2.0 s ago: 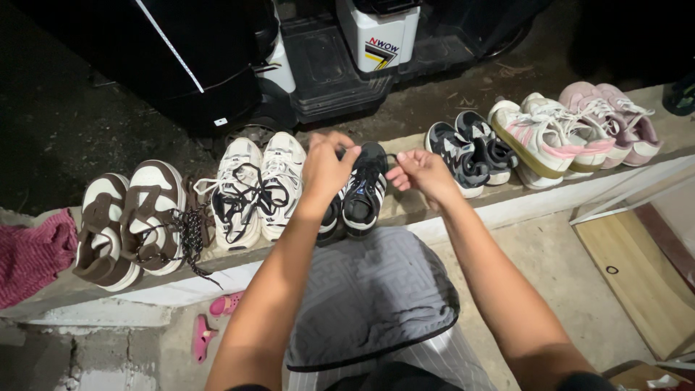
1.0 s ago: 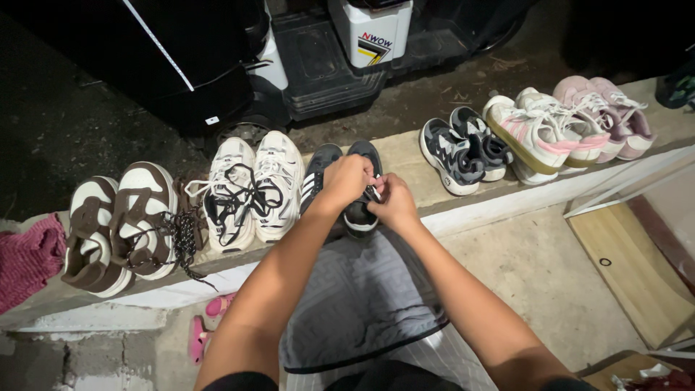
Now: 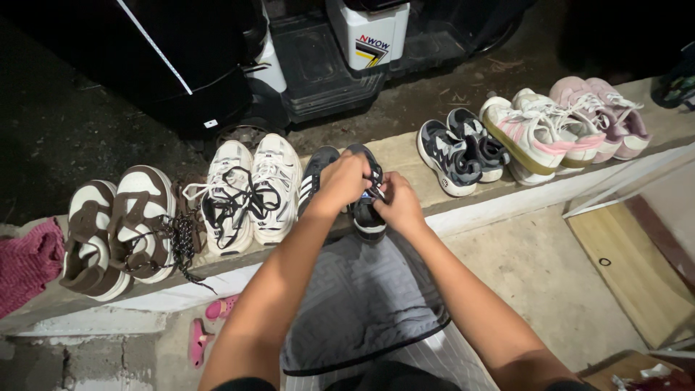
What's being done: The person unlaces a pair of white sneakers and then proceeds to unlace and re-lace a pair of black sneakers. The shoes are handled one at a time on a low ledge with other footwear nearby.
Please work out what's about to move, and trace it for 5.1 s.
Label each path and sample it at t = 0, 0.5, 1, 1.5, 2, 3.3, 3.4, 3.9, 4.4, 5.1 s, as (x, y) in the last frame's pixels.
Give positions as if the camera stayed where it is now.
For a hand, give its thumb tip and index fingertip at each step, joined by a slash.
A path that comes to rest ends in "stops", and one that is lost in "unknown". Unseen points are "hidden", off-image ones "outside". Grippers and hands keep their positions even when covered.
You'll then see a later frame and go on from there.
black shoelace: (371, 185) (373, 181) (367, 177) (356, 158) (358, 177) (363, 185) (363, 183) (360, 183) (362, 183) (367, 174)
left hand: (368, 186)/(366, 177) (372, 198)/(365, 189) (360, 176)/(360, 178) (336, 116)/(336, 116) (337, 135)/(345, 120) (356, 189)/(358, 189) (351, 188)/(353, 190) (352, 178)/(351, 175) (355, 185)/(354, 182) (356, 192)/(346, 170)
right hand: (377, 202)/(383, 182) (378, 198)/(384, 183) (380, 197)/(384, 180) (379, 196)/(383, 179) (363, 173)/(366, 166) (364, 202)/(366, 191) (363, 201)/(366, 189) (365, 195)/(366, 187) (364, 194)/(365, 185) (387, 170)/(387, 167)

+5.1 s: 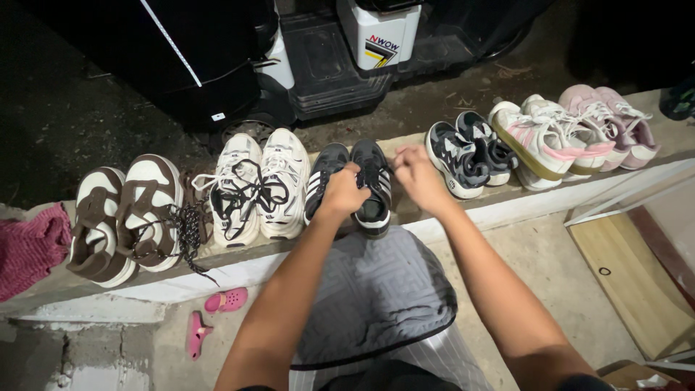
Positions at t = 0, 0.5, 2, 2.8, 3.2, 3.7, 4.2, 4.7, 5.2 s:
black sneaker with white stripes: (371, 188) (371, 188) (381, 171) (375, 194) stops
black shoelace: (379, 172) (395, 161) (381, 169) (379, 180) (379, 179) (381, 153) (379, 160) (372, 171) (367, 176)
left hand: (366, 190)/(357, 167) (368, 194)/(355, 169) (362, 200)/(362, 171) (366, 208)/(362, 190) (369, 206)/(364, 189) (378, 161)/(380, 158) (373, 144)/(372, 142) (379, 165)/(372, 157) (356, 161)/(358, 161)
right hand: (399, 168)/(399, 165) (472, 102)/(463, 102) (398, 194)/(407, 169) (393, 184)/(392, 173) (389, 175)/(390, 172) (398, 132)/(390, 131) (384, 143)/(379, 139) (381, 161)/(378, 162) (379, 168)/(376, 165)

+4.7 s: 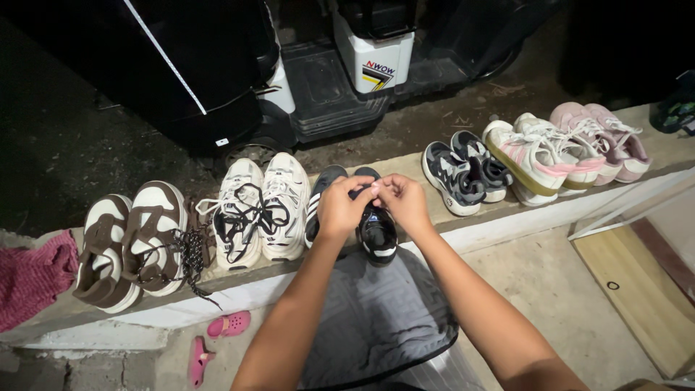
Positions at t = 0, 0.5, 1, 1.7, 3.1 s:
black shoelace: (369, 194) (364, 199) (369, 206) (371, 206) (382, 202)
left hand: (375, 189)/(368, 181) (353, 186)/(355, 185) (360, 215)/(361, 212) (370, 224)/(365, 204) (361, 232)/(360, 228)
right hand: (377, 185)/(375, 186) (376, 192)/(373, 189) (377, 223)/(380, 216) (374, 225)/(377, 219) (387, 146)/(382, 149)

